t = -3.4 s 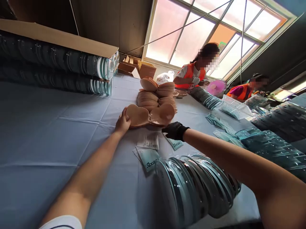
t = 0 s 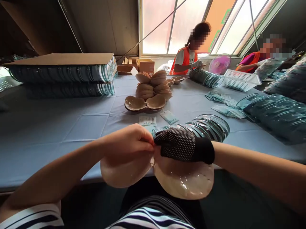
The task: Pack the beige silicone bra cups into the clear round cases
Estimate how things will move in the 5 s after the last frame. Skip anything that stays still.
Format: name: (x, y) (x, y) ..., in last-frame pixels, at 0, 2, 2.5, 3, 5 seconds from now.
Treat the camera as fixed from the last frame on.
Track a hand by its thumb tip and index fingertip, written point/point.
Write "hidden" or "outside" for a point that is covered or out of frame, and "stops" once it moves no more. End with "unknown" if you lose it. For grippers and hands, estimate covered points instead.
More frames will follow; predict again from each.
beige silicone bra cup pair: (155, 170) hidden (122, 127) (124, 124) (141, 140)
teal card packet: (169, 117) (169, 117) (169, 117) (169, 117) (135, 125)

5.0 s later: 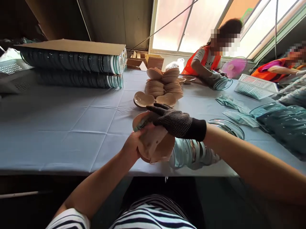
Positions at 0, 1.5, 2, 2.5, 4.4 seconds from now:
beige silicone bra cup pair: (155, 140) hidden hidden (203, 158) hidden
left hand: (145, 124)/(151, 123) (204, 163)/(195, 165) (203, 163)/(199, 160) (195, 166)/(195, 147) (201, 168)/(202, 162)

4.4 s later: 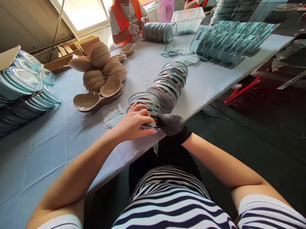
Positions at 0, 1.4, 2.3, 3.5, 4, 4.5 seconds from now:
row of clear round cases with teal rims: (162, 94) (162, 94) (162, 94) (156, 104) (151, 129) (150, 123)
left hand: (155, 132)/(155, 126) (155, 129)/(153, 130) (152, 123)/(144, 124) (170, 138)/(166, 112) (137, 79)/(138, 84) (137, 77)/(141, 87)
right hand: (153, 120)/(153, 120) (155, 125)/(153, 126) (154, 134)/(154, 128) (149, 70)/(152, 71) (147, 81)/(146, 81) (149, 95)/(153, 98)

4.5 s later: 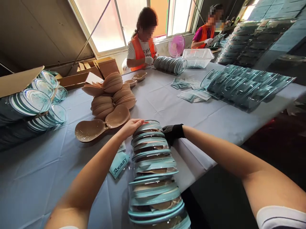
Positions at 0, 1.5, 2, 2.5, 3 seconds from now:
row of clear round cases with teal rims: (154, 172) (154, 173) (155, 182) (157, 186) (157, 193)
left hand: (146, 119)/(149, 124) (150, 129)/(152, 122) (155, 138)/(154, 123) (153, 132)/(153, 124) (151, 132)/(153, 122)
right hand: (156, 133)/(160, 137) (164, 147)/(169, 148) (167, 145)/(175, 146) (157, 140)/(165, 143) unknown

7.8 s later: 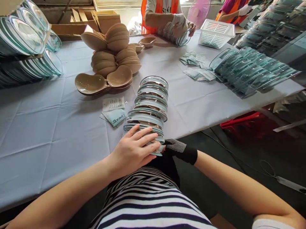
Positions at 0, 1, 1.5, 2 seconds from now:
left hand: (154, 153)/(160, 145) (154, 152)/(155, 144) (153, 155)/(153, 145) (156, 156)/(154, 140)
right hand: (157, 148)/(160, 151) (162, 144)/(162, 144) (161, 141)/(160, 141) (160, 142)/(155, 136)

